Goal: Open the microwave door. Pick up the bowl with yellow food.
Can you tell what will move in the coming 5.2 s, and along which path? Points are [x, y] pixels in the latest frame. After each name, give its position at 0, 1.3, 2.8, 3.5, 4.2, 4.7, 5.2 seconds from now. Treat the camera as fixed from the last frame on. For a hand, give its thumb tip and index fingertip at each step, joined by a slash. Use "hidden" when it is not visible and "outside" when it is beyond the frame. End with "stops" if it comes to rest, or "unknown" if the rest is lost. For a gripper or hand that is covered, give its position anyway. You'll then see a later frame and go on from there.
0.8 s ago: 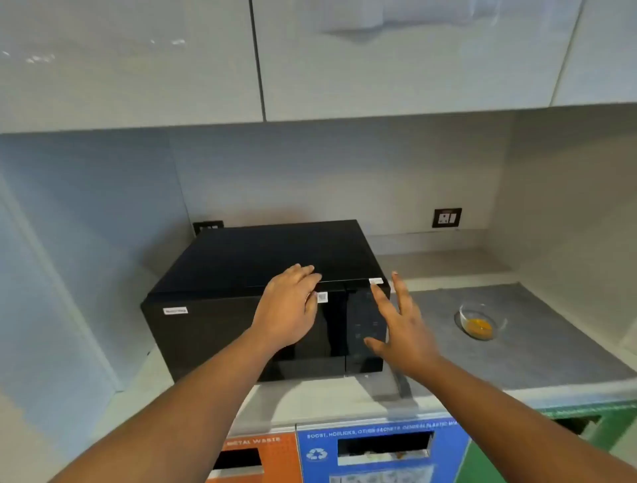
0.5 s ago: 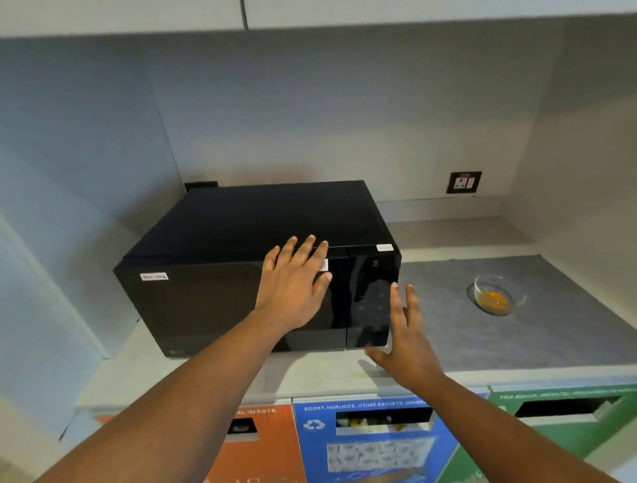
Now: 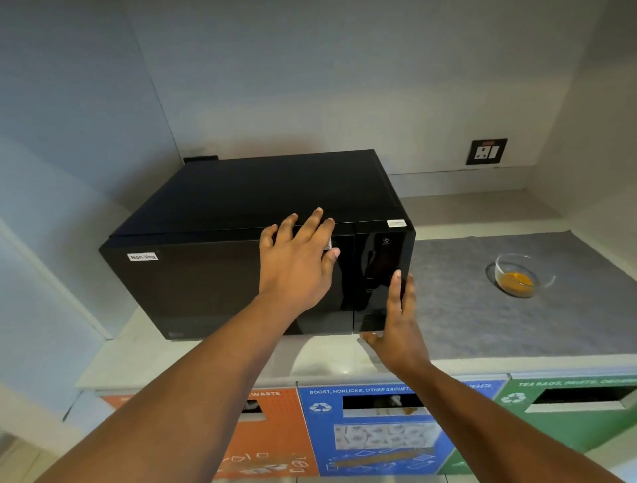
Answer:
black microwave door: [235, 287] [240, 300] [133, 415] [20, 440] [66, 371] stops
left hand: [333, 249]/[326, 220] [329, 259]/[328, 245] [139, 333]/[88, 274] [81, 326]/[65, 278] [116, 319]/[86, 261] [328, 288]/[331, 230] [500, 252]/[484, 217]
right hand: [360, 330]/[402, 271] [369, 292]/[380, 229] [322, 276]/[318, 212] [305, 285]/[309, 214] [299, 288]/[304, 219] [412, 266]/[427, 204] [561, 264]/[580, 231]

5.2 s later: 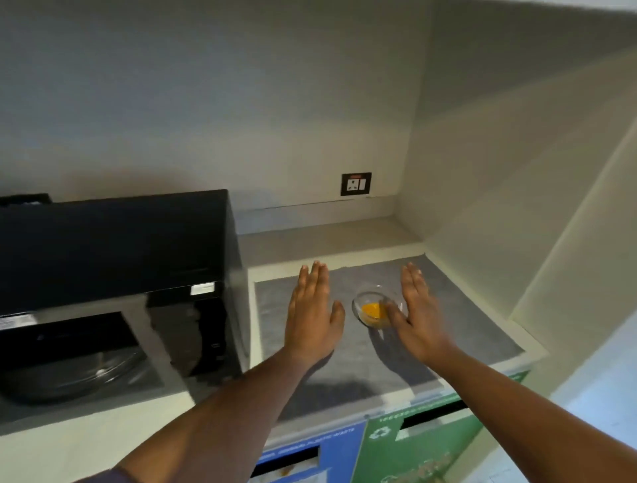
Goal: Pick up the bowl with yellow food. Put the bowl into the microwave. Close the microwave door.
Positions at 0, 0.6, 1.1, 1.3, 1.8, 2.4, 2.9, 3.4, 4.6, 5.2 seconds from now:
glass bowl with yellow food: [375, 308] [379, 305] [379, 309] [373, 318] [273, 405] [9, 473] [67, 353] [86, 324] [78, 327] [78, 327]
left hand: [336, 297]/[322, 262] [355, 293]/[354, 290] [359, 294]/[366, 300] [350, 302]/[360, 305] [238, 377]/[258, 369] outside/[6, 443] [34, 350]/[48, 347] [62, 320]/[69, 318] outside outside
right hand: [390, 303]/[403, 269] [407, 295]/[403, 301] [401, 302]/[386, 306] [397, 310]/[385, 312] [310, 395]/[289, 400] [40, 455]/[45, 440] [97, 339]/[90, 340] [105, 308]/[102, 311] [71, 367]/[100, 301] [111, 339]/[134, 290]

